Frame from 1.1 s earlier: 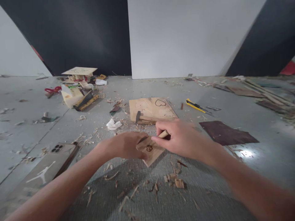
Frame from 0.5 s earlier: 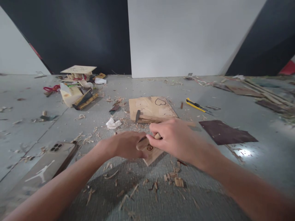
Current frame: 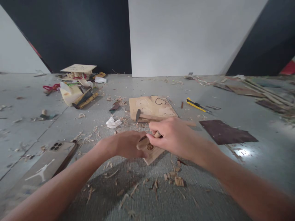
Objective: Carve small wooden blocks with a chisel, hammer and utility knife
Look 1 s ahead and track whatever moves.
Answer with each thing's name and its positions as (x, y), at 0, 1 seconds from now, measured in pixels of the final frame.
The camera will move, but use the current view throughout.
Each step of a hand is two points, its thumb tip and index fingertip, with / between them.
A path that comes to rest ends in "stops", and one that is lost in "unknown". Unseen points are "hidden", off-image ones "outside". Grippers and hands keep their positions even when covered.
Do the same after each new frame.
wooden-handled carving chisel: (156, 136) (155, 127)
left hand: (147, 156)/(145, 147) (156, 126)/(152, 125)
right hand: (152, 134)/(164, 138) (147, 137)/(157, 134)

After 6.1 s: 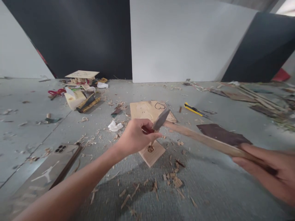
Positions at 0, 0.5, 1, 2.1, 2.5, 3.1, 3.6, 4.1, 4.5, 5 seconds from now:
small wooden block with carved hole: (152, 153) (152, 153) (152, 153) (140, 129) (145, 126) (144, 137) (128, 131) (135, 134) (146, 133) (147, 130)
wooden-handled carving chisel: (153, 136) (153, 134) (153, 134) (150, 118) (149, 113) (152, 124) (150, 119) (146, 124) hidden hidden
wooden-handled hammer: hidden hidden (202, 122) (183, 137) stops
left hand: (161, 135)/(152, 137) (162, 135)/(151, 137) (161, 133)/(155, 135) (135, 108)/(142, 116) (135, 107)/(143, 118) (134, 117)/(138, 132) (130, 113)/(130, 122) (139, 119)/(139, 129) (146, 121)/(144, 128) (156, 133)/(151, 127)

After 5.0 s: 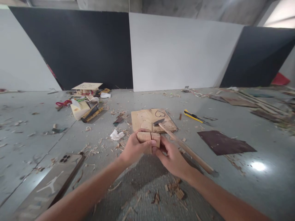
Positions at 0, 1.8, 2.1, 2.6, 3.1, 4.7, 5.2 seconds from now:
small wooden block with carved hole: (148, 139) (161, 168) (160, 161) (159, 165) (154, 165) hidden hidden
wooden-handled carving chisel: hidden (161, 136) (170, 131) (160, 145) (155, 150) (181, 134) (156, 145)
left hand: (156, 142)/(152, 136) (163, 171)/(164, 172) (165, 170)/(165, 162) (167, 176)/(162, 152) (164, 174)/(165, 152) unknown
right hand: (153, 148)/(152, 144) (159, 136)/(160, 149) (166, 133)/(164, 144) (156, 148)/(159, 154) (154, 149)/(158, 157) (175, 137)/(175, 142) (159, 147)/(149, 144)

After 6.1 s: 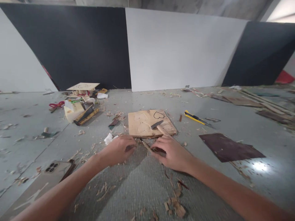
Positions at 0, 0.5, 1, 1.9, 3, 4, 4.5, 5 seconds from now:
wooden-handled carving chisel: (148, 148) (149, 147) (151, 141) (153, 135) (152, 132) (158, 135) (155, 125) (154, 135)
plywood board with heart drawing: (151, 123) (151, 123) (151, 123) (149, 121) (149, 120) (149, 122) (144, 124) (146, 124)
left hand: (134, 147)/(135, 151) (125, 140)/(125, 144) (125, 142)/(126, 145) (121, 144)/(136, 133) (128, 140)/(137, 134) (132, 135)/(135, 133) (136, 137)/(138, 137) (135, 144)/(138, 140)
right hand: (154, 153)/(153, 152) (159, 152)/(154, 150) (159, 145)/(157, 146) (157, 134)/(157, 138) (156, 135)/(154, 134) (160, 137)/(157, 136) (155, 125)/(159, 124) (149, 135)/(148, 139)

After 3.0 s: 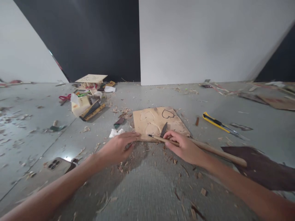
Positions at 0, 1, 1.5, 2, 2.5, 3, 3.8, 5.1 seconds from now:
wooden-handled carving chisel: (161, 139) (169, 144) (167, 133) (164, 146) (163, 168) (156, 152) (162, 154) (174, 130)
plywood board with heart drawing: (158, 123) (158, 126) (152, 128) (153, 129) (153, 130) (150, 128) stops
left hand: (133, 146)/(143, 139) (138, 140)/(141, 138) (142, 144)/(144, 143) (140, 152)/(145, 146) (148, 158)/(148, 154) (148, 157)/(146, 156) (144, 153)/(146, 154) (90, 113)/(90, 112)
right hand: (166, 144)/(164, 142) (172, 148)/(167, 145) (166, 134)/(171, 132) (159, 146)/(156, 149) (160, 160)/(159, 165) (154, 147)/(153, 149) (158, 153)/(156, 155) (169, 136)/(167, 130)

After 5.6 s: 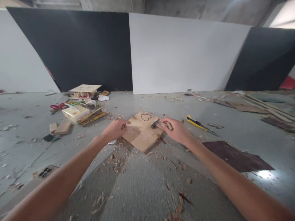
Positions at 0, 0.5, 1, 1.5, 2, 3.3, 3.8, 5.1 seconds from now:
wooden-handled carving chisel: (168, 125) (166, 127) (166, 128) (155, 137) (153, 138) (155, 138) (155, 136) hidden
plywood board with heart drawing: (142, 130) (143, 131) (141, 131) (142, 133) (144, 137) stops
block painted with colorful fruit: hidden hidden hidden hidden hidden hidden (109, 137) (133, 135)
right hand: (163, 127)/(162, 124) (162, 129)/(159, 127) (162, 128)/(158, 129) (153, 138)/(152, 139) (153, 138)/(151, 140) (156, 136)/(153, 141) (157, 135)/(154, 138) (151, 137)/(148, 133)

